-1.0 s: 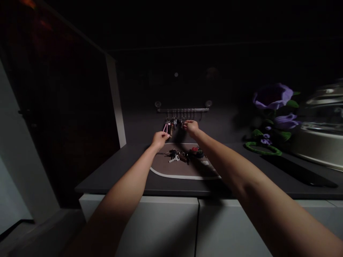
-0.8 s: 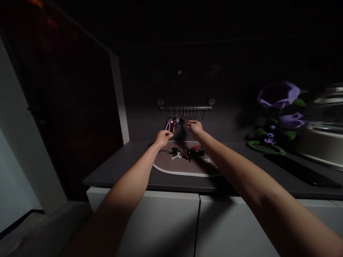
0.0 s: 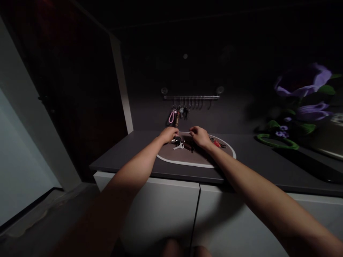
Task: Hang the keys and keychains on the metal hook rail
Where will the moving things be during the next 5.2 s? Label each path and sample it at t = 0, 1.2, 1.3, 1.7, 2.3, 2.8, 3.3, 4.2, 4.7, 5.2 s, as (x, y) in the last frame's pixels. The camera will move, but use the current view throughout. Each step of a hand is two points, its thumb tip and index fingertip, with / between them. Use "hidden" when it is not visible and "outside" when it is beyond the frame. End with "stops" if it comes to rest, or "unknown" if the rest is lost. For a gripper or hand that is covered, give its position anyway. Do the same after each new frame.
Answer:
black-headed keys on ring: (178, 140) (183, 129) (184, 129) (185, 128) (193, 124) (195, 113) (193, 109) stops
left hand: (177, 135)/(179, 137) (183, 125)/(182, 124) (183, 125)/(182, 124) (184, 126)/(184, 123) (183, 126)/(184, 125) (182, 129)/(184, 130) (181, 129)/(182, 131) (180, 127)/(182, 127) (184, 134)/(185, 132) (183, 141)/(185, 140)
right hand: (190, 133)/(188, 131) (183, 129)/(184, 126) (183, 128)/(185, 126) (186, 125)/(186, 126) (194, 118)/(195, 120) (196, 107)/(197, 110) (194, 105)/(192, 106) (194, 106)/(193, 107) (195, 114)/(197, 111) (194, 127)/(195, 125)

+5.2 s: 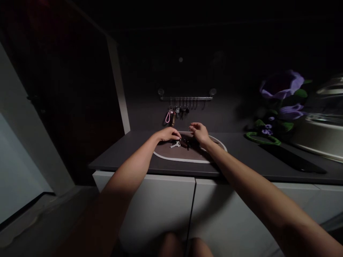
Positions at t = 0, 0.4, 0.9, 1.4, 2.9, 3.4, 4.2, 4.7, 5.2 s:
silver keys with black fob: (176, 144) (176, 137) (175, 130) (177, 129) (185, 129) (192, 115) stops
left hand: (179, 140)/(181, 139) (179, 134)/(178, 135) (175, 122)/(174, 124) (175, 122)/(175, 123) (183, 128)/(181, 128) (182, 127)/(180, 127) (179, 128)/(178, 128) stops
right hand: (190, 126)/(190, 124) (187, 131)/(185, 128) (184, 129)/(182, 127) (181, 132)/(178, 127) (187, 121)/(187, 122) (193, 107)/(193, 109) (194, 105)/(194, 106) (194, 106)/(194, 106) (195, 109)/(194, 108)

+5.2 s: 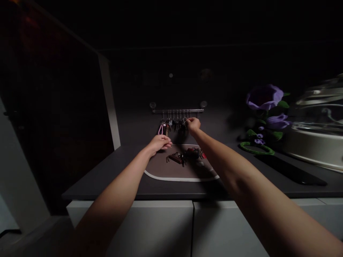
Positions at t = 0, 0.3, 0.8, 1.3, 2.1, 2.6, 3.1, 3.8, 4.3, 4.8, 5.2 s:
keys with brown leather strap: (176, 158) (176, 158) (176, 158) (178, 158) (177, 153) (177, 151) (178, 151) (185, 146) (189, 133) (189, 127) (187, 127)
left hand: (171, 140)/(170, 141) (172, 141)/(171, 142) (175, 151)/(177, 148) (176, 153)/(179, 154) (175, 143)/(175, 143) (174, 139)/(174, 140) (176, 139)/(176, 139) (179, 142)/(178, 139) (178, 142)/(177, 142) stops
right hand: (187, 120)/(186, 120) (186, 122)/(185, 120) (187, 132)/(186, 130) (187, 143)/(184, 141) (184, 143)/(180, 139) (179, 143)/(178, 141) (181, 140)/(180, 141) (186, 135)/(186, 135) (190, 123)/(190, 124) (191, 115)/(190, 117) (190, 115)/(190, 117)

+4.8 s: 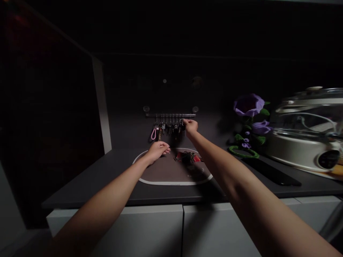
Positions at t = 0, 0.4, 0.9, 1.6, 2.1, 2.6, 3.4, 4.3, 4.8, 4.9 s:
large key bunch with black car fob and red tag: (193, 158) (193, 158) (193, 158) (193, 158) (193, 158) (193, 158) (189, 155) (184, 149) stops
left hand: (169, 147)/(169, 147) (169, 147)/(169, 147) (169, 146)/(168, 147) (169, 146)/(169, 147) (181, 150)/(182, 148) (191, 164)/(187, 159) (182, 149)/(181, 149) (171, 139)/(173, 146) (170, 140)/(173, 143) (169, 140)/(173, 143)
right hand: (183, 119)/(183, 121) (182, 120)/(182, 121) (182, 122)/(182, 123) (182, 127)/(184, 125) (190, 136)/(190, 133) (197, 148)/(194, 145) (197, 150)/(192, 148) (191, 147)/(188, 148) (191, 146)/(190, 147) (193, 144)/(191, 144)

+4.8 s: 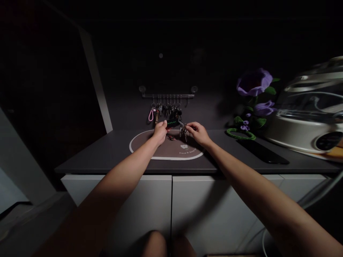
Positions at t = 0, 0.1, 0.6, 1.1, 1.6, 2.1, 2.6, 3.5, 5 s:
large key bunch with black car fob and red tag: (178, 128) (179, 128) (185, 126) (185, 121) (184, 113) (182, 112) stops
left hand: (166, 120)/(169, 123) (166, 121)/(169, 123) (174, 126)/(176, 126) (178, 129)/(179, 127) (170, 124)/(172, 125) (169, 123)/(172, 125) (168, 124)/(171, 126) (171, 131)/(174, 131) (172, 126)/(173, 127)
right hand: (187, 126)/(186, 127) (188, 124)/(187, 125) (193, 116)/(191, 119) (190, 107)/(189, 111) (187, 99)/(187, 104) (186, 99)/(184, 103) (185, 102)/(185, 104) (186, 116)/(185, 113) (175, 129)/(173, 129)

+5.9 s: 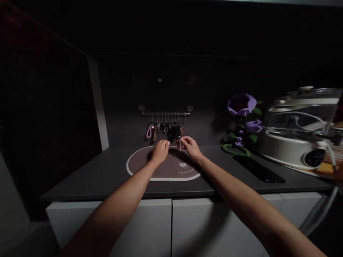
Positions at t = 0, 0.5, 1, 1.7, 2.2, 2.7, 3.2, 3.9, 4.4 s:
pink loop keychain: (149, 131) (149, 131) (149, 131) (149, 131) (149, 131) (149, 131) (151, 126) (165, 127) (165, 120)
brown charm keychain: (155, 134) (155, 134) (155, 134) (155, 134) (155, 134) (155, 134) (155, 134) (162, 132) (165, 123)
keys with brown leather strap: (174, 132) (174, 132) (174, 132) (174, 132) (174, 132) (174, 132) (174, 132) (172, 128) (171, 125)
large key bunch with black car fob and red tag: (178, 131) (178, 131) (178, 131) (178, 131) (178, 131) (178, 131) (178, 131) (176, 124) (174, 120)
small keys with red tag: (180, 144) (187, 126) (186, 125) (184, 126) (184, 126) (184, 126) (184, 126) (186, 120) (186, 116)
left hand: (169, 142)/(170, 145) (169, 143)/(170, 149) (168, 143)/(169, 148) (172, 146)/(170, 140) (163, 164)/(150, 136) (157, 163)/(140, 139) (158, 127)/(150, 123) (161, 119)/(164, 125) (160, 113)/(164, 113)
right hand: (180, 139)/(181, 140) (187, 120)/(188, 122) (187, 119)/(186, 121) unknown

